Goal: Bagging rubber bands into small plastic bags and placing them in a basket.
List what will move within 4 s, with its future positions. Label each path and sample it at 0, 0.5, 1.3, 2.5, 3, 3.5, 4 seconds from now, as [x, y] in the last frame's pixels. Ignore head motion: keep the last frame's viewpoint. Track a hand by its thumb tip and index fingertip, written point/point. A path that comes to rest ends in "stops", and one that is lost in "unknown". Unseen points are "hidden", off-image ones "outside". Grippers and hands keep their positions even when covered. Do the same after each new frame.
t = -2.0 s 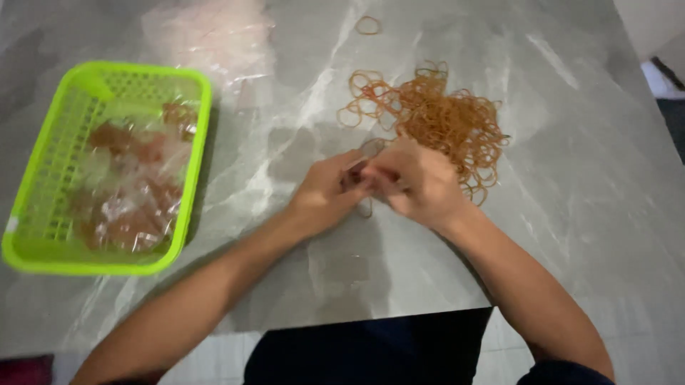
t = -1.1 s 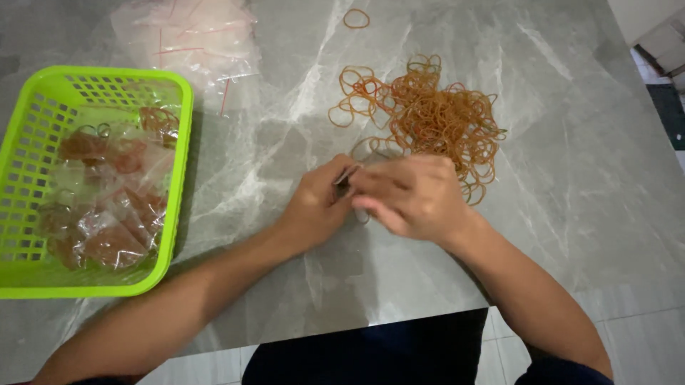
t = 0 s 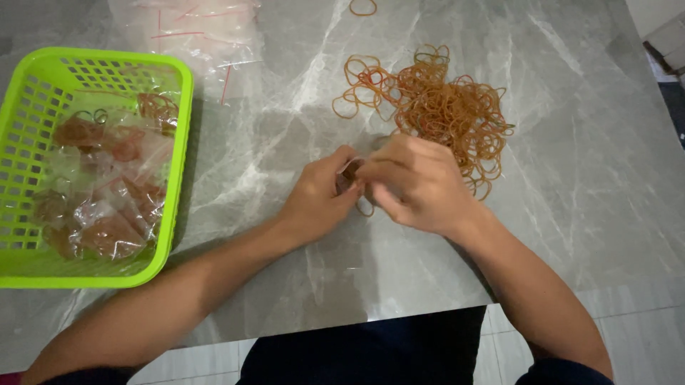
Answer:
small clear zip bag: [349, 176] [350, 183] [330, 152] [373, 165] [366, 180] [361, 176] [360, 168]
left hand: [361, 185]/[359, 177] [362, 188]/[365, 180] [355, 150]/[347, 151] [373, 174]/[363, 164] [357, 156]/[353, 160] [344, 154]/[345, 157] [342, 148]/[342, 153]
right hand: [367, 177]/[360, 173] [359, 209]/[357, 201] [365, 153]/[365, 148] [369, 150]/[366, 140] [363, 163]/[363, 157] [366, 155]/[366, 153] [375, 144]/[380, 145]

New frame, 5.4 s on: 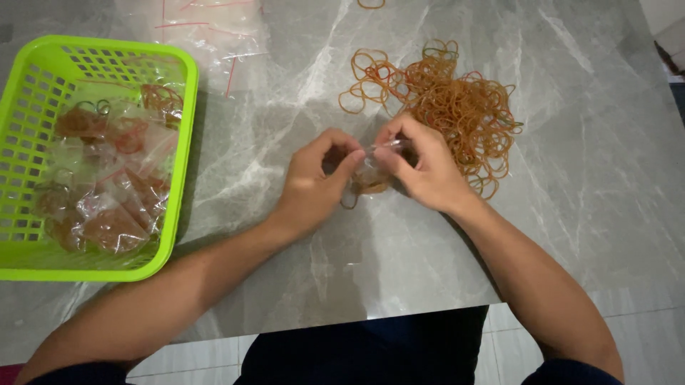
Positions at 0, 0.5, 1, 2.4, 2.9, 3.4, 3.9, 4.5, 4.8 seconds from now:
small clear zip bag: [371, 170] [366, 167] [363, 171] [114, 118] stops
small clear zip bag: hidden hidden hidden [274, 69] [397, 118] [385, 109] [402, 114] [391, 123] [393, 120]
left hand: [360, 151]/[360, 152] [348, 143]/[349, 147] [342, 142]/[338, 135] [310, 94]/[296, 92] [382, 119]/[384, 117] [363, 98]/[363, 83] [399, 150]/[392, 133] [388, 136]/[385, 141] [381, 125]/[381, 117]
right hand: [375, 150]/[381, 146] [377, 145]/[382, 153] [375, 151]/[379, 165] [366, 177]/[367, 167] [402, 127]/[409, 83] [404, 115]/[405, 117] [390, 127]/[398, 124] [391, 127]/[400, 130] [392, 131]/[404, 133]

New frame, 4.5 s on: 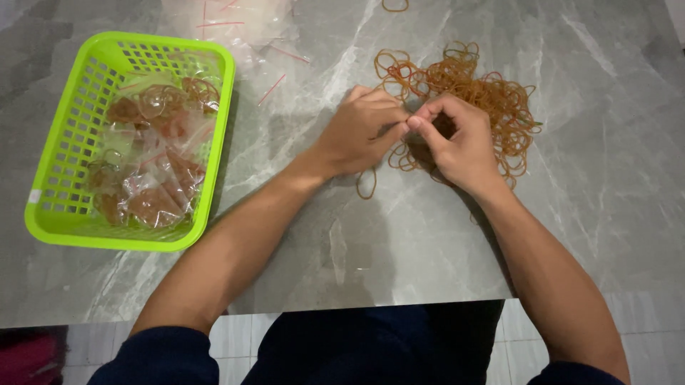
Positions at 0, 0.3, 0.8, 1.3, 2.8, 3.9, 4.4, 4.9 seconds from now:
small clear zip bag: [411, 115] [413, 113] [414, 109] [409, 121] [398, 126] [395, 125] stops
left hand: [407, 128]/[404, 133] [401, 117]/[401, 110] [397, 118]/[390, 115] [413, 146]/[428, 95] [389, 142]/[407, 113] [388, 138]/[406, 111] [387, 137]/[399, 119] [395, 147]/[399, 124]
right hand: [410, 120]/[419, 122] [411, 124]/[422, 126] [424, 123]/[430, 117] [418, 123]/[427, 113] [393, 147]/[393, 138] [385, 155]/[390, 142] [389, 156]/[391, 141] [390, 152]/[394, 143]

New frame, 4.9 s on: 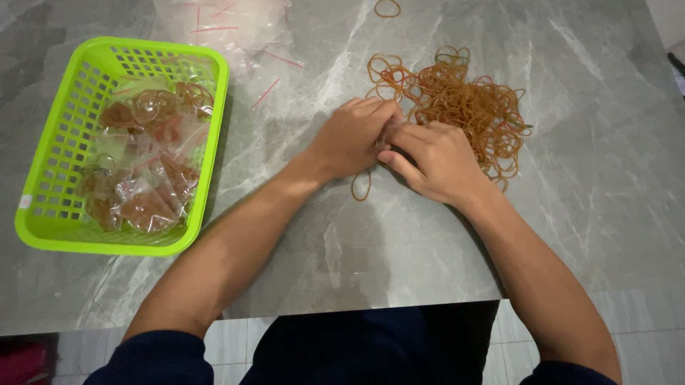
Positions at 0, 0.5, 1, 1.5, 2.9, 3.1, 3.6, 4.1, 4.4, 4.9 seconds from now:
left hand: [388, 150]/[392, 127] [390, 149]/[394, 125] [387, 148]/[394, 126] [387, 149]/[397, 123] [386, 149]/[400, 121] [385, 147]/[396, 125] [387, 144]/[393, 130] [386, 137]/[396, 128] [385, 137]/[395, 128] [391, 134]/[396, 130]
right hand: [384, 154]/[388, 146] [382, 153]/[388, 148] [383, 155]/[391, 151] [383, 156]/[393, 153] [384, 159]/[392, 151] [384, 159]/[389, 148] [384, 159]/[389, 147] [381, 167]/[388, 149] stops

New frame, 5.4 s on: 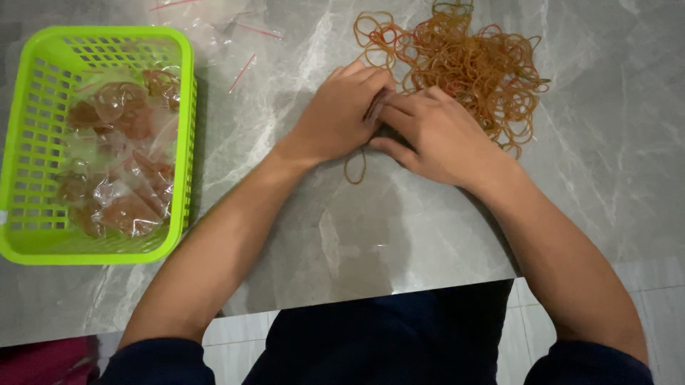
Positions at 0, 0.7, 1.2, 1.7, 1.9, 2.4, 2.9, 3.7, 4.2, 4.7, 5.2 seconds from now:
small clear zip bag: [377, 105] [378, 106] [378, 105] [379, 106] [378, 105] [378, 106] [377, 106] [378, 106] [378, 106] [378, 105] [374, 87]
left hand: [386, 103]/[386, 102] [384, 107]/[386, 100] [382, 108]/[388, 97] [382, 106]/[386, 100] [383, 105]/[387, 99] [380, 110]/[386, 101] [380, 109]/[388, 99] [382, 107]/[390, 99] [380, 110]/[392, 98] [383, 110]/[392, 98] [384, 84]/[382, 83]
right hand: [373, 144]/[385, 128] [374, 144]/[384, 128] [375, 146]/[383, 128] [376, 146]/[383, 128] [376, 146]/[384, 127] [377, 146]/[383, 127] [377, 145]/[384, 128] [379, 146]/[387, 129] [379, 146]/[387, 129] [379, 146]/[386, 126] [400, 100]/[405, 92]

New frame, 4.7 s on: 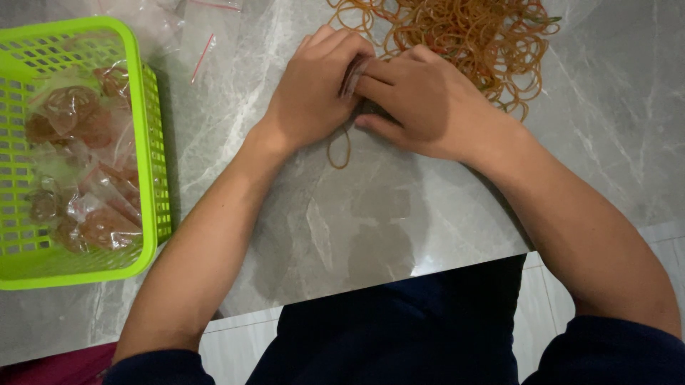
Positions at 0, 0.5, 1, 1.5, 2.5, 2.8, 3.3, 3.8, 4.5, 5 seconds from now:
small clear zip bag: [353, 76] [344, 55] [336, 52] [349, 70] [362, 77] [349, 86] [356, 82] [359, 86] [366, 83] [349, 75]
left hand: [360, 81]/[368, 65] [355, 49]/[353, 49] [353, 46]/[348, 45] [364, 71]/[367, 50] [354, 100]/[373, 62] [367, 93]/[365, 60] [364, 82]/[372, 50] [361, 83]/[374, 45] [355, 98]/[374, 64] [354, 91]/[365, 48]
right hand: [360, 123]/[366, 99] [376, 67]/[381, 56] [409, 27]/[415, 29] [366, 62]/[366, 55] [343, 117]/[368, 110] [351, 93]/[342, 83] [359, 77]/[357, 66] [359, 73]/[361, 65] [341, 112]/[364, 107] [341, 106]/[339, 83]

